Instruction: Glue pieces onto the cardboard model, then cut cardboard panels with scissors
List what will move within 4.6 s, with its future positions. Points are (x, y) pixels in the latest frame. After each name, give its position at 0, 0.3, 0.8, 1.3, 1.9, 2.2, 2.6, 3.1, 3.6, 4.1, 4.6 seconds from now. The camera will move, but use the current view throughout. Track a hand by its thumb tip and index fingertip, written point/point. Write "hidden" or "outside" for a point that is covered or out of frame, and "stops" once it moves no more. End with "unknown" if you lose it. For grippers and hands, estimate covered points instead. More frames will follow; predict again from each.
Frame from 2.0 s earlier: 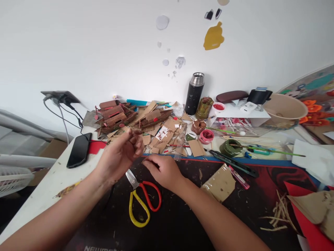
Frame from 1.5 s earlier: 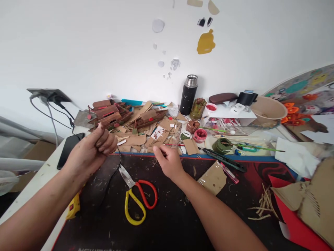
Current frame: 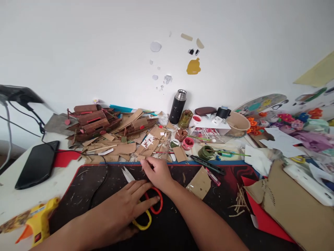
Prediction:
clear plastic ruler: (165, 145) (165, 145) (165, 145) (165, 145) (167, 147) (166, 148) (148, 165) (158, 166) (179, 173) (180, 173) (212, 183)
red pencil: hidden hidden hidden hidden hidden (155, 146) (152, 162) (158, 165) (185, 172) (190, 173) (216, 172)
small rectangular cardboard piece: (199, 184) (199, 184) (199, 184) (199, 184) (199, 184) (199, 184) (199, 184) (199, 184) (199, 184) (199, 184) (196, 194)
left hand: (129, 223)/(160, 200) (132, 219)/(161, 196) (132, 218)/(160, 195) (145, 168)/(152, 159) (150, 152)/(151, 151) (146, 144)/(143, 144) (142, 150)/(140, 142) (150, 149)/(146, 144) (168, 146)/(164, 144) (172, 149)/(166, 145) (187, 199)/(183, 188)
right hand: (141, 160)/(145, 171) (142, 157)/(145, 169) (158, 153)/(163, 157) (160, 155)/(169, 154) (165, 150)/(170, 156) (165, 157)/(171, 161) (145, 178)/(156, 178) (153, 179)/(159, 173) (172, 184)/(182, 189) (178, 187)/(189, 193) (205, 182)/(214, 192)

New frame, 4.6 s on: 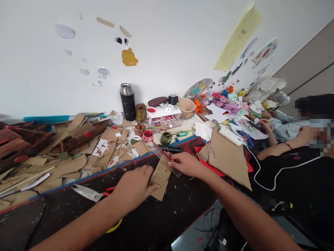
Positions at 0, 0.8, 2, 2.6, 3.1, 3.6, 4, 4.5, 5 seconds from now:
clear plastic ruler: (168, 162) (171, 155) (165, 157) (171, 159) stops
red pencil: (163, 152) (167, 151) (155, 156) stops
small rectangular cardboard piece: (161, 177) (163, 179) (121, 135) stops
large cardboard sheet: (227, 157) (227, 157) (227, 157) (227, 157) (227, 157) (226, 153) (225, 151) (220, 152) (215, 155)
left hand: (154, 185)/(151, 178) (156, 185)/(154, 175) (116, 140)/(112, 136) (131, 158)/(128, 161) (141, 176)/(140, 180) (151, 192)/(147, 198) (187, 175)/(184, 178) (206, 151)/(204, 159) (203, 155)/(205, 158)
right hand: (168, 164)/(176, 168) (175, 161)/(177, 161) (168, 165)/(167, 163) (179, 160)/(178, 160) (214, 165)/(215, 160) (212, 163)/(212, 164) (212, 157)/(210, 157) (203, 158)/(200, 157) (219, 141)/(220, 138)

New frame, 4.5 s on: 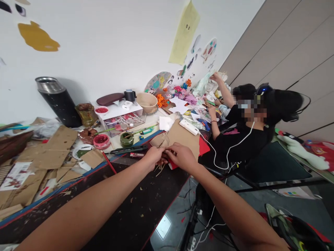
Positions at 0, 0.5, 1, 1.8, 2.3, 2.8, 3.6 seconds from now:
large cardboard sheet: (181, 142) (180, 145) (182, 147) (153, 179) (102, 226) (91, 223) (80, 224)
white power bank with cable: (189, 127) (189, 127) (183, 123) (182, 126) (182, 128) (182, 128) hidden
left hand: (170, 144)/(169, 152) (168, 148)/(170, 151) (169, 149)/(171, 154) (117, 171)/(111, 187) (21, 223)/(6, 250) unknown
right hand: (168, 151)/(166, 151) (183, 131)/(183, 128) (183, 127)/(183, 128) (183, 125)/(181, 135) (146, 159)/(152, 162) (128, 159)/(133, 155) (58, 219)/(69, 218)

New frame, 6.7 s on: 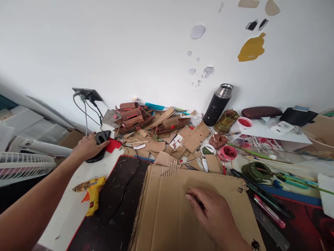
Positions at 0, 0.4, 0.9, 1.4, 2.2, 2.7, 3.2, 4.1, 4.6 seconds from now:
left hand: (110, 139)/(95, 133) (79, 153)/(83, 154) (85, 131)/(85, 127) (142, 184)/(148, 174) (164, 184)/(165, 185) (166, 185)/(164, 189) (166, 186)/(164, 191) (151, 174)/(149, 181) (150, 156)/(145, 166)
right hand: (189, 194)/(187, 198) (189, 194)/(187, 195) (190, 191)/(188, 192) stops

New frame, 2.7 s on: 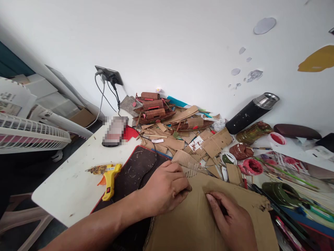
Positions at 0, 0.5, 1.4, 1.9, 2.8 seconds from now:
left hand: (190, 188)/(187, 192) (187, 188)/(186, 193) (177, 174)/(174, 181) (175, 154)/(166, 162) (174, 151)/(168, 158)

